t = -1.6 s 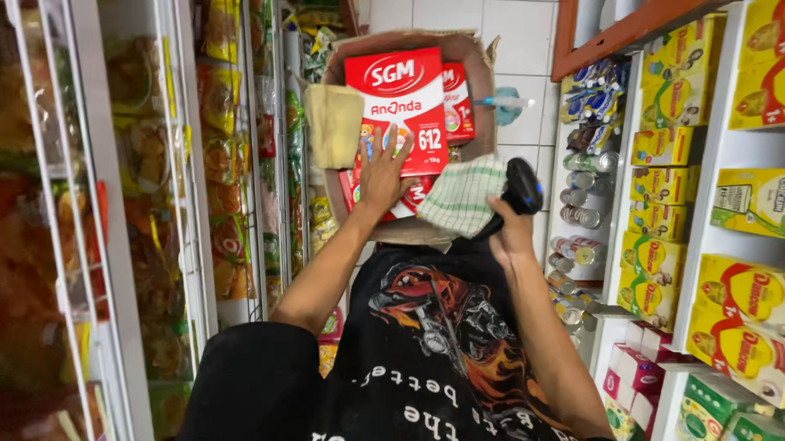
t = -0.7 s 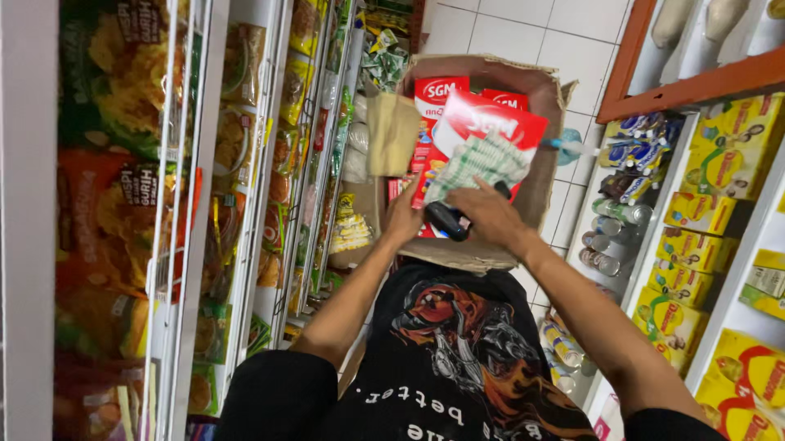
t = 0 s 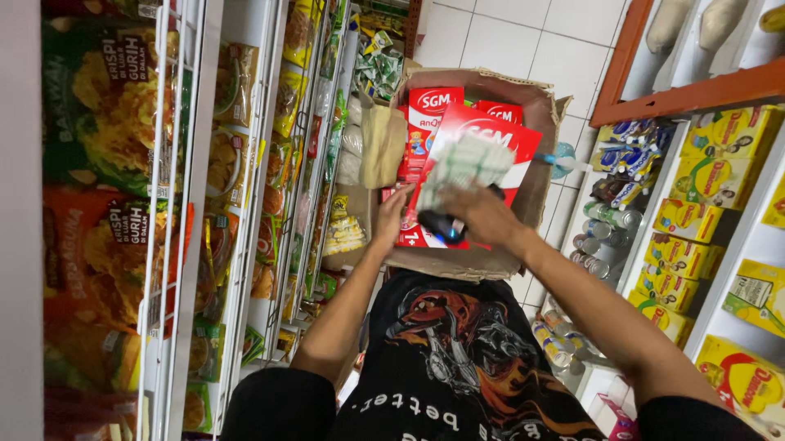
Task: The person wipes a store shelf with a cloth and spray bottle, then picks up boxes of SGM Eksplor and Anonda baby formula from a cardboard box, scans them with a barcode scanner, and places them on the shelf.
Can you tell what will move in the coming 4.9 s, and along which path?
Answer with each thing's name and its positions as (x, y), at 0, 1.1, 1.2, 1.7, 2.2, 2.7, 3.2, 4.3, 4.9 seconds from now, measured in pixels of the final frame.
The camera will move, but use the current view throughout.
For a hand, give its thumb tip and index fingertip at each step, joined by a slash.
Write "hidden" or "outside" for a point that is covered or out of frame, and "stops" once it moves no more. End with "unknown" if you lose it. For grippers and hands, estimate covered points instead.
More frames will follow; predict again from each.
large red SGM Ananda 6-12 formula box: (472, 169) (463, 157) (463, 158) (484, 150) (471, 180) (477, 169) (467, 184) (446, 180) (449, 194)
green and white checked cloth: (466, 172) (515, 153) (501, 173) (507, 149) (537, 140) (506, 161) (532, 157) (420, 191) (467, 195)
black handheld barcode scanner: (443, 225) (464, 163) (453, 189) (510, 186) (506, 168) (475, 208) (518, 191) (387, 227) (430, 214)
left hand: (403, 197)/(412, 186) (425, 205)/(421, 188) (433, 208)/(429, 190) (451, 219)/(438, 174) (450, 228)/(439, 187) (422, 211)/(433, 209) (440, 222)/(407, 205) (421, 242)/(382, 209) (420, 222)/(397, 202)
right hand: (469, 226)/(444, 205) (472, 185)/(481, 146) (468, 209)/(470, 168) (485, 205)/(500, 181) (499, 191)/(519, 149) (473, 216)/(476, 188) (502, 201)/(519, 178) (414, 240)/(395, 212) (446, 238)/(438, 201)

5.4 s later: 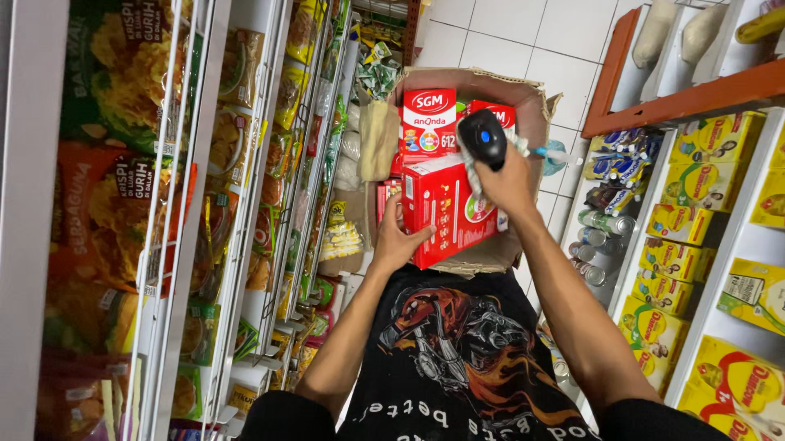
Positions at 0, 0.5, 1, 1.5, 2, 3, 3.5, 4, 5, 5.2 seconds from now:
large red SGM Ananda 6-12 formula box: (454, 206) (442, 199) (405, 179) (459, 176) (465, 190) (431, 212) (433, 210) (422, 177) (711, 203) outside
green and white checked cloth: (493, 157) (476, 198) (486, 151) (491, 165) stops
black handheld barcode scanner: (483, 138) (449, 207) (511, 145) (536, 204) (512, 241) (504, 213) (501, 193) (461, 187) (378, 174) (378, 174)
left hand: (431, 230)/(399, 195) (417, 216)/(396, 186) (378, 205)/(346, 175) (447, 210)/(452, 151) (448, 225)/(454, 169) (400, 205)/(387, 189) (395, 232)/(401, 221) (385, 216)/(389, 196) (593, 224)/(611, 172) (653, 226)/(674, 174)
right hand: (476, 162)/(483, 142) (447, 228)/(456, 203) (491, 162)/(503, 147) (508, 217)/(512, 212) (493, 254)/(506, 233) (477, 233)/(484, 221) (495, 199)/(489, 200) (478, 173)/(466, 168) outside/(732, 272) outside

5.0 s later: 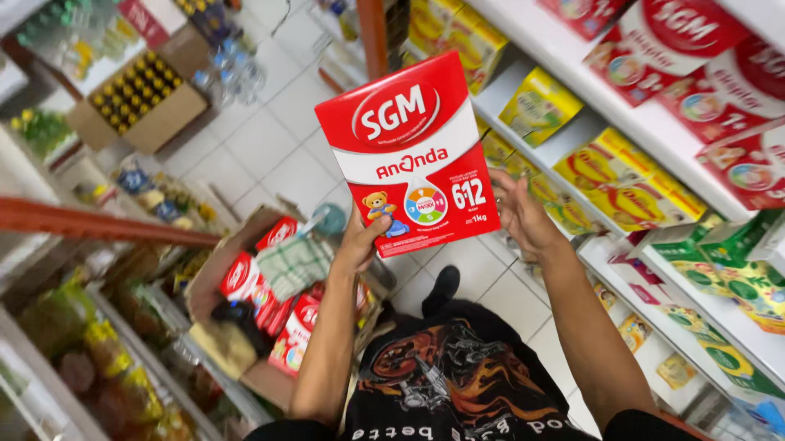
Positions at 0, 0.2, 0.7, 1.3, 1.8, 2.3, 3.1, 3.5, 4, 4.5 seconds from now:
large red SGM Ananda 6-12 formula box: (411, 157) (444, 131) (538, 32) outside hidden hidden hidden outside hidden hidden
left hand: (388, 218)/(377, 183) (409, 191)/(401, 156) (469, 105)/(461, 71) outside outside unknown
right hand: (529, 174)/(479, 173) (580, 161)/(517, 158) (600, 141)/(606, 89) outside outside unknown

